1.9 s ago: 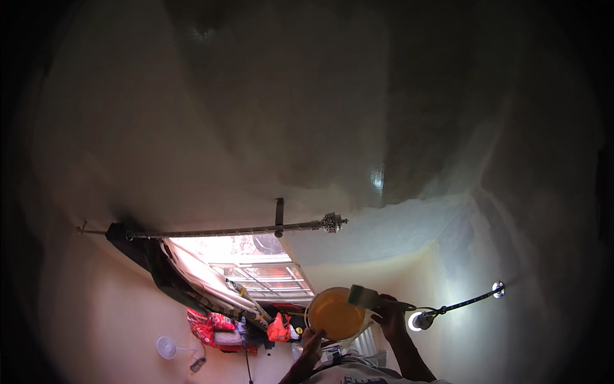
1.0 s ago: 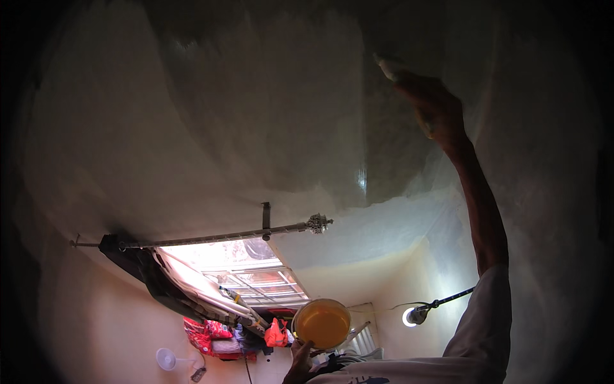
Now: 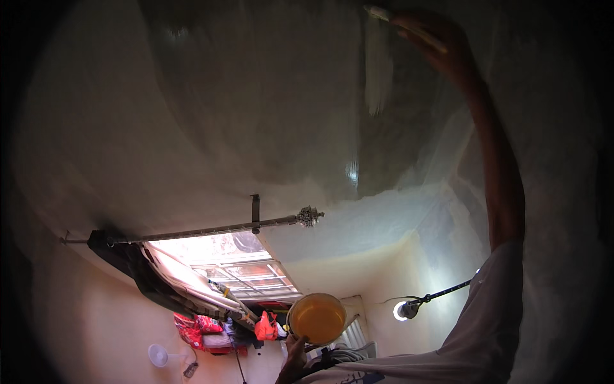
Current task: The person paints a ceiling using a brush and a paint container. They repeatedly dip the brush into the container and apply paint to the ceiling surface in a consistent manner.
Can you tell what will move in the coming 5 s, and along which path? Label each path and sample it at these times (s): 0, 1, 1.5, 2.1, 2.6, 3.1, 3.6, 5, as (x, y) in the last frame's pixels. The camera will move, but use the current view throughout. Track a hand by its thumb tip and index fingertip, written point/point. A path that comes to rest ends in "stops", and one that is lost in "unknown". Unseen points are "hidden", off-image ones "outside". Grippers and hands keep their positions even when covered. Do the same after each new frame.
green-bristled paint brush: (393, 20) (381, 135) (387, 142) (381, 192) (380, 187) (373, 212) (378, 193) (363, 206)
right hand: (405, 33)/(396, 19) (396, 150)/(388, 144) (390, 168)/(388, 155) (387, 204)/(382, 203) (382, 207)/(380, 203) (377, 230)/(374, 227) (383, 213)/(378, 209) (366, 226)/(363, 222)

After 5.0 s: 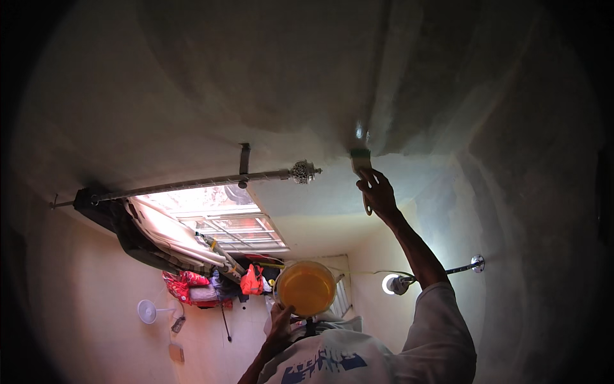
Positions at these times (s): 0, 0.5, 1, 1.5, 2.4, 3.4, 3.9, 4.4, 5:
green-bristled paint brush: (363, 166) (345, 183) (343, 176) (339, 178) (364, 163) (375, 149) (391, 112) (368, 148) (381, 119)
right hand: (364, 188)/(361, 184) (351, 200)/(346, 194) (343, 200)/(341, 194) (343, 197)/(339, 191) (367, 187)/(362, 182) (376, 174)/(373, 165) (389, 138)/(389, 130) (372, 167)/(370, 161) (379, 147)/(376, 136)

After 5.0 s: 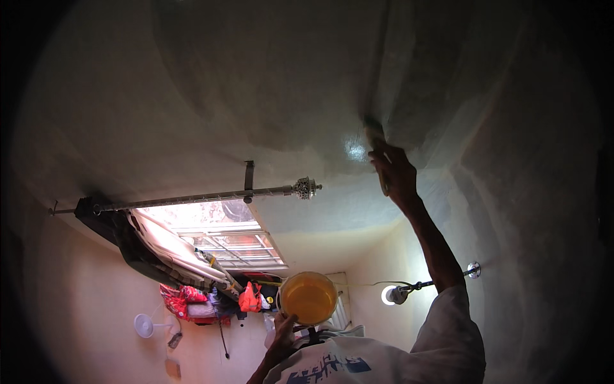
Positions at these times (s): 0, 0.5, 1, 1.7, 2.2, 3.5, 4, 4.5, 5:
green-bristled paint brush: (376, 137) (389, 118) (360, 157) (370, 169) (384, 107) (397, 33) (401, 0) (391, 47) outside
right hand: (374, 163)/(372, 153) (387, 139)/(388, 132) (366, 175)/(362, 167) (373, 194)/(366, 183) (394, 126)/(390, 117) (413, 60)/(401, 51) (414, 5)/outside (400, 58)/(393, 47) (397, 1)/outside

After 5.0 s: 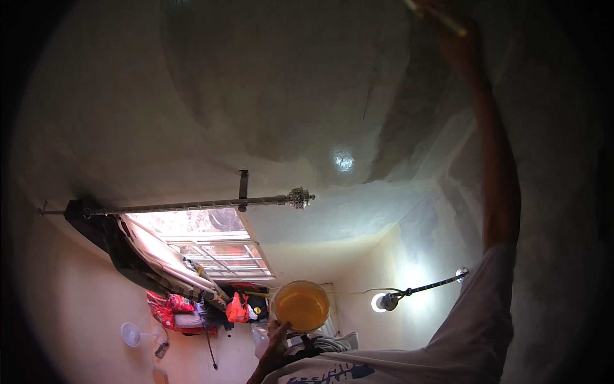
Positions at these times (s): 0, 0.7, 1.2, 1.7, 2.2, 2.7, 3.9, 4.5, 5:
green-bristled paint brush: (422, 8) (406, 69) (379, 123) (419, 76) (370, 151) (409, 56) (398, 71) (391, 63) (352, 185)
right hand: (409, 22)/(409, 12) (413, 79)/(413, 69) (383, 146)/(379, 135) (420, 89)/(421, 78) (379, 161)/(376, 152) (417, 83)/(409, 71) (406, 80)/(402, 69) (394, 92)/(387, 77) (353, 210)/(351, 205)

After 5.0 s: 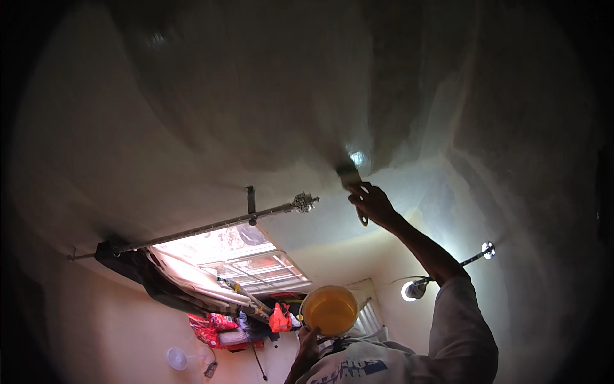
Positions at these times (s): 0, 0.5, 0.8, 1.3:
green-bristled paint brush: (351, 180) (366, 123) outside (361, 110)
right hand: (358, 205)/(354, 200) (372, 132)/(366, 124) (372, 8)/(365, 0) (366, 140)/(362, 132)

